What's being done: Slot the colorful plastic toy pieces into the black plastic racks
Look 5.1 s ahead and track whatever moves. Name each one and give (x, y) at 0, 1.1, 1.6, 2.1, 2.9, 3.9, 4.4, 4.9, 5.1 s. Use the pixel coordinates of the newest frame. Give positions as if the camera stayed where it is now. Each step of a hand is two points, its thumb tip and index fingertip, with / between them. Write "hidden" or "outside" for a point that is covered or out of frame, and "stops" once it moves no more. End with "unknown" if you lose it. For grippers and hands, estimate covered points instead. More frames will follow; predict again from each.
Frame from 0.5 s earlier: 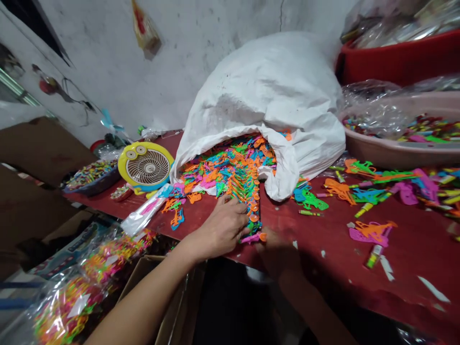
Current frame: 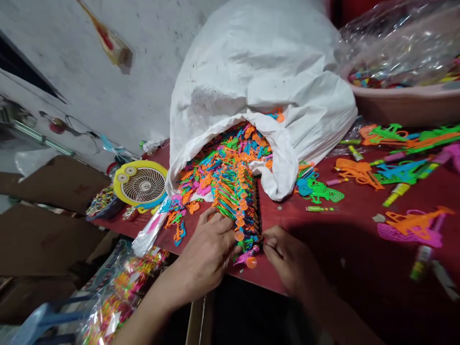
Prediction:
blue and green plastic toy gun: (248, 243) (244, 245) (245, 243) (242, 245) (238, 244) (298, 217) (298, 217) (298, 217) (286, 218)
left hand: (241, 245)/(236, 252) (236, 249)/(227, 253) (236, 247)/(227, 252) (231, 253)/(227, 259) (217, 257)/(217, 248) (262, 285)/(260, 268) (283, 283)/(288, 276) (283, 252)/(288, 248) (289, 250)/(290, 237)
right hand: (268, 246)/(263, 245) (261, 244)/(255, 241) (261, 245)/(253, 240) (257, 245)/(253, 242) (254, 248)/(252, 248) (326, 236)/(319, 219) (325, 219)/(321, 215) (309, 211)/(301, 207) (304, 213)/(300, 210)

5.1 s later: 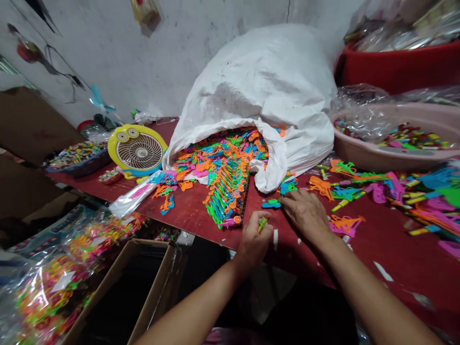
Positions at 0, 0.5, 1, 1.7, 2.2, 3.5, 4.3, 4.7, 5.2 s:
blue and green plastic toy gun: (272, 203) (286, 220) (304, 246) (314, 221) (314, 230) (277, 231) (280, 224) (276, 213) (267, 204)
left hand: (269, 225)/(271, 217) (284, 221)/(276, 217) (309, 243)/(299, 250) (305, 229)/(305, 232) (292, 229)/(301, 223) (284, 247)/(287, 260) (231, 243)/(239, 237) (236, 211)/(238, 203) (239, 205)/(238, 198)
right hand: (284, 203)/(280, 202) (295, 228)/(294, 234) (312, 226)/(296, 215) (319, 232)/(323, 231) (309, 242)/(310, 253) (289, 246)/(282, 232) (280, 232)/(278, 237) (272, 224)/(270, 222) (268, 214)/(271, 224)

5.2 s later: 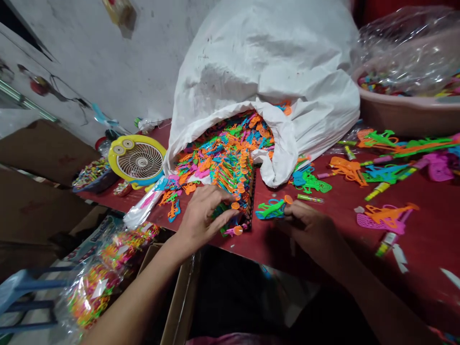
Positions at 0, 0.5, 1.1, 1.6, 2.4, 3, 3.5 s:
blue and green plastic toy gun: (272, 209) (252, 216) (245, 221) (297, 196) (272, 218) stops
pink plastic toy gun with orange tip: (234, 231) (234, 231) (234, 231) (234, 231) (232, 229) (257, 213) (242, 224)
right hand: (277, 217)/(282, 228) (254, 220)/(251, 220) (252, 219)/(248, 219) (300, 202)/(309, 201) (240, 229)/(245, 235) (255, 220)/(259, 222) (244, 226)/(244, 223)

